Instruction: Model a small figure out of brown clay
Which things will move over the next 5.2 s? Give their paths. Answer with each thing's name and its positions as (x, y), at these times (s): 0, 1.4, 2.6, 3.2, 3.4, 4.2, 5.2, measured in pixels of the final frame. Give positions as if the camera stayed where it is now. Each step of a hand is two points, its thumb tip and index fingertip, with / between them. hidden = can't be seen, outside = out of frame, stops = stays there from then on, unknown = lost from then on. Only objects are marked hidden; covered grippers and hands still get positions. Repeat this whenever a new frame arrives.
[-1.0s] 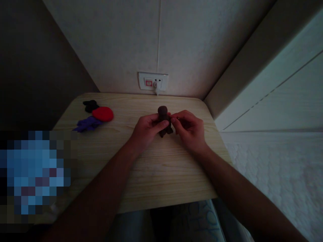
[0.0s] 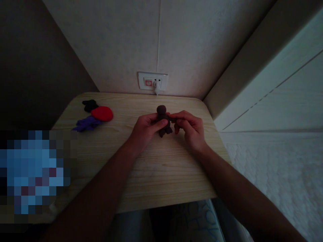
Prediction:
brown clay figure: (163, 120) (162, 119) (162, 119) (163, 120) (163, 120) (162, 119) (155, 119)
right hand: (177, 121)/(168, 117) (169, 121)/(166, 115) (173, 116)/(173, 117) (173, 118)/(169, 117) (172, 119)/(168, 117) (169, 121)/(166, 116) (170, 119)/(169, 117)

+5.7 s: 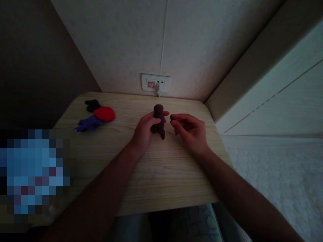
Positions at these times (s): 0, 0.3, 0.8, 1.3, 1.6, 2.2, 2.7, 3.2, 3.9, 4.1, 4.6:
brown clay figure: (159, 120) (162, 121) (163, 122) (164, 121) (165, 120) (166, 121) (165, 122) (166, 122) (167, 122) (167, 121) (165, 118)
left hand: (162, 119)/(168, 115) (167, 120)/(172, 115) (169, 121)/(171, 115) (171, 122)/(172, 116) (171, 122)/(172, 115) (172, 122)/(173, 115) (172, 122)/(173, 115) (172, 123)/(173, 115) (173, 124)/(173, 118) (172, 121)/(172, 119) (171, 120)/(169, 115)

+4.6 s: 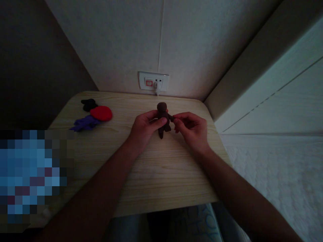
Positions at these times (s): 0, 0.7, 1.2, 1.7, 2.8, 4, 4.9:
brown clay figure: (163, 118) (165, 120) (165, 119) (161, 117) (166, 115) (155, 119) (156, 122)
left hand: (169, 119)/(167, 114) (170, 123)/(170, 117) (171, 120)/(170, 115) (168, 117)/(166, 111) (168, 117)/(167, 111) (168, 119)/(164, 116) (171, 123)/(165, 123)
right hand: (173, 119)/(172, 119) (175, 123)/(169, 119) (176, 121)/(171, 118) (180, 115)/(178, 109) (174, 118)/(173, 113) (177, 114)/(172, 124) (171, 119)/(169, 126)

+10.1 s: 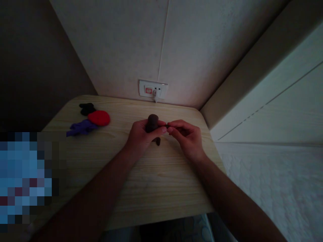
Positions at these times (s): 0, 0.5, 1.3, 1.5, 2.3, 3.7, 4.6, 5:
brown clay figure: (151, 126) (151, 126) (152, 127) (152, 127) (152, 127) (149, 124) (161, 127) (162, 127)
left hand: (169, 128)/(165, 125) (168, 127)/(164, 125) (167, 128)/(164, 126) (167, 127)/(165, 124) (167, 127)/(164, 127) (162, 117)/(159, 126) (165, 125)/(170, 121) (166, 125)/(170, 121)

